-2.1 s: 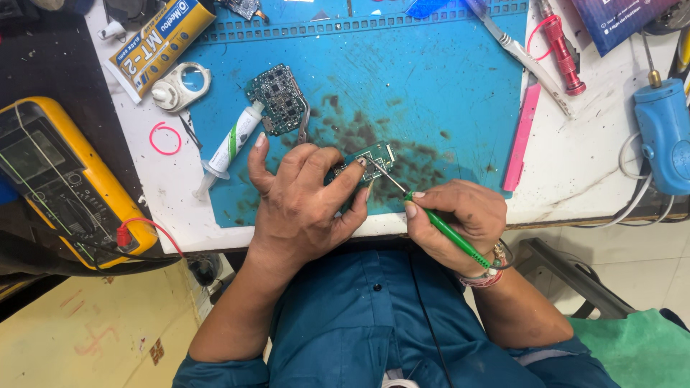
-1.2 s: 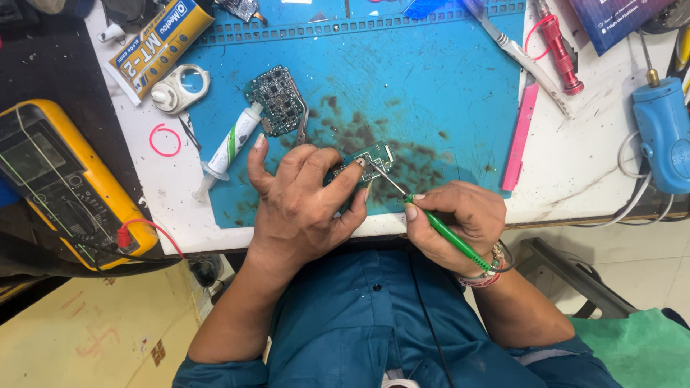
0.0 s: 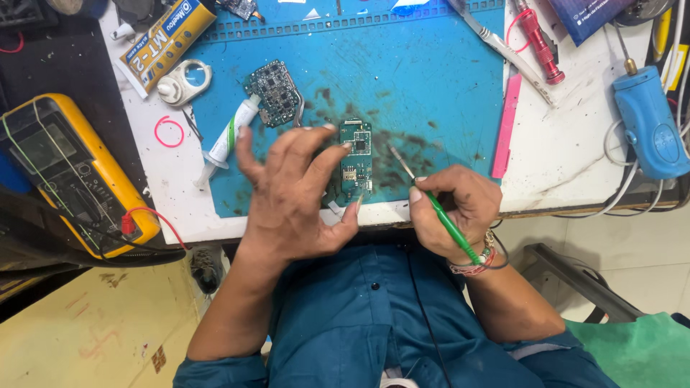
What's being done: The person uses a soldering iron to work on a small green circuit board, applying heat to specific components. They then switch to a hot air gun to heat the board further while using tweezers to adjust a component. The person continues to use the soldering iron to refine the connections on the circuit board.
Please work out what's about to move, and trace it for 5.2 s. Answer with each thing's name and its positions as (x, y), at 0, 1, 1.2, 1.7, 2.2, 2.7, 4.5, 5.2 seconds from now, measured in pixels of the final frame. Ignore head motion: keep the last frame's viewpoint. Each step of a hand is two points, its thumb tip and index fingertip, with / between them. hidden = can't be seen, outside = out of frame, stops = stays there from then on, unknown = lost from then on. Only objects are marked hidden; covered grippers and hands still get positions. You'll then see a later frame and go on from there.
green soldering iron: (441, 214) (421, 206) (421, 206) (421, 205) (423, 204) (432, 206) hidden hidden
curved metal tweezers: (298, 121) hidden hidden hidden hidden hidden hidden (272, 156)
left hand: (357, 203)/(341, 148) (371, 197)/(345, 150) (370, 198)/(343, 150) (371, 197)/(344, 150) (372, 197)/(345, 149) (369, 194)/(343, 148) (366, 195)/(333, 145) (300, 159)/(262, 131)
right hand: (417, 185)/(424, 183) (392, 187)/(406, 180) (392, 187)/(405, 179) (393, 186)/(405, 180) (393, 185)/(405, 178) (408, 181)/(421, 177) outside (359, 213)/(369, 180)

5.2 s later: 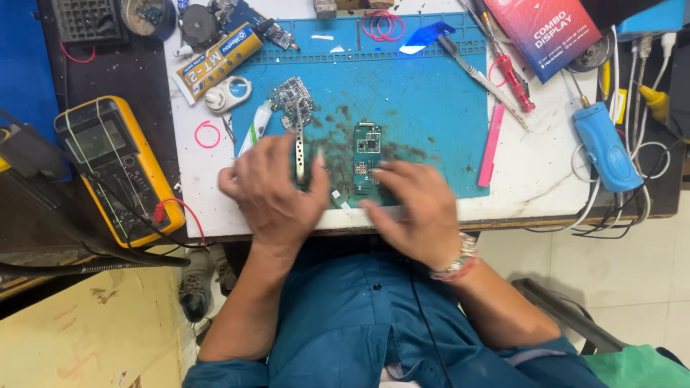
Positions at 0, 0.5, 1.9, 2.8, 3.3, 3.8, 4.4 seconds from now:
small green circuit board: (368, 157) (373, 138) (373, 135) (371, 135) (371, 135) (370, 135) (368, 146)
curved metal tweezers: (299, 154) (348, 169) (411, 139) (410, 140) (410, 139) (412, 140) (444, 113)
white toothbrush: (483, 81) (483, 81) (483, 81) (483, 81) (483, 81) (483, 81) (472, 68)
left hand: (320, 159)/(291, 134) (336, 179)/(326, 166) (373, 178)/(367, 144) (374, 176)/(366, 144) (373, 178)/(367, 144) (373, 177)/(366, 144) (380, 187)/(361, 157)
right hand: (369, 205)/(380, 174) (364, 197)/(364, 174) (399, 137)/(396, 126) (397, 139)/(395, 128) (397, 139)/(395, 128) (399, 139)/(398, 129) (467, 99)/(474, 74)

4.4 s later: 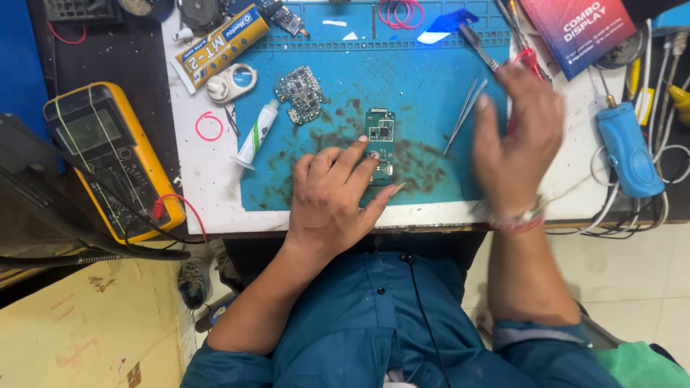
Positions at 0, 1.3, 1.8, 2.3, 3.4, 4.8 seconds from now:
curved metal tweezers: (464, 115) (492, 107) stops
white toothbrush: (493, 65) (428, 174) (423, 164) (449, 161) (424, 178) (430, 156)
left hand: (391, 191)/(373, 158) (376, 171)/(361, 141) stops
right hand: (488, 100)/(499, 74) (424, 188)/(404, 158) (419, 176)/(398, 145) (443, 166)/(439, 150) (401, 171)/(380, 142) (407, 156)/(383, 137)

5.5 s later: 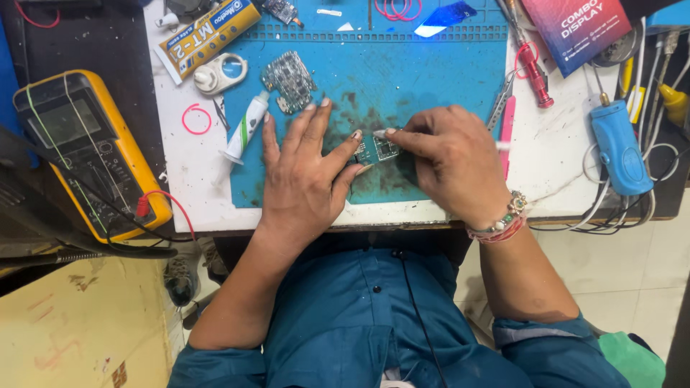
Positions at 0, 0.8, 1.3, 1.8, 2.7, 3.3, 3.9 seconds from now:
white toothbrush: (442, 140) (450, 105) (435, 123) (436, 126) (435, 150) (430, 159) (426, 169)
right hand: (421, 149)/(387, 133) (432, 133)/(395, 124) (421, 154)/(382, 145) (420, 151)/(384, 139) (404, 155)/(382, 144) (405, 159)/(386, 146) (397, 171)/(377, 156)

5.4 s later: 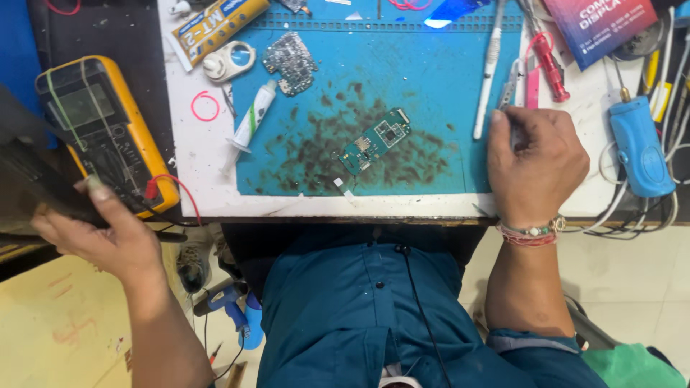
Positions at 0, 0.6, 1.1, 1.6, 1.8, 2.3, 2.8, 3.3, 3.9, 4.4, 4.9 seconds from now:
curved metal tweezers: (508, 92) (537, 108) (490, 175) (359, 245) (346, 191) (354, 195) (492, 173) (459, 172) (451, 155) (441, 159) (438, 155)
black and yellow hot air gun: (38, 183) (32, 193) (28, 208) (320, 187) (327, 198) (311, 208) (216, 94) (339, 24) (338, 27) (335, 23) (332, 23)
left hand: (88, 191)/(52, 193) (60, 200)/(18, 190) (59, 207)/outside (288, 238)/(269, 212) (297, 251)/(282, 226) (306, 265)/(282, 186) (272, 85)/(288, 93) (398, 15)/(371, 46) (388, 6)/(368, 33) (386, 4)/(369, 30) (382, 4)/(364, 30)
right hand: (498, 117)/(507, 114) (523, 127)/(533, 110) (495, 172)/(496, 154) (356, 237)/(352, 236) (340, 199)/(326, 187) (334, 206)/(319, 199) (474, 171)/(476, 145) (434, 169)/(445, 158) (429, 162)/(435, 148) (418, 165)/(427, 157) (418, 166)/(426, 157)

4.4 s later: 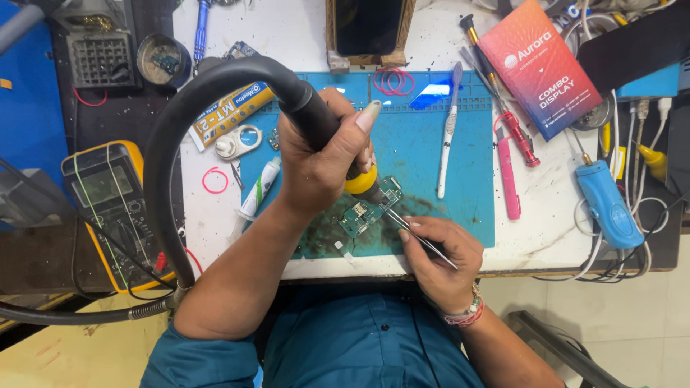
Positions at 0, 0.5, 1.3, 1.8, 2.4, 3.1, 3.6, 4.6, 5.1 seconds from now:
curved metal tweezers: (424, 240) (422, 238) (424, 237) (425, 231) (436, 237) (428, 233) (422, 233) (419, 230) (417, 228)
black and yellow hot air gun: (326, 131) (322, 131) (321, 128) (317, 126) (313, 125) stops
left hand: (367, 117)/(354, 136) (364, 116)/(350, 135) (368, 114)/(351, 139) (365, 114)/(348, 142) (360, 112)/(347, 138) (357, 109)/(347, 137) (354, 109)/(346, 134) (349, 99)/(347, 139) (346, 101)/(350, 135)
right hand: (406, 232)/(414, 226) (406, 233)/(412, 225) (408, 230)/(415, 224) (412, 224)/(418, 219) (420, 224)/(426, 222) (412, 226)/(418, 219) (407, 227)/(414, 219) stops

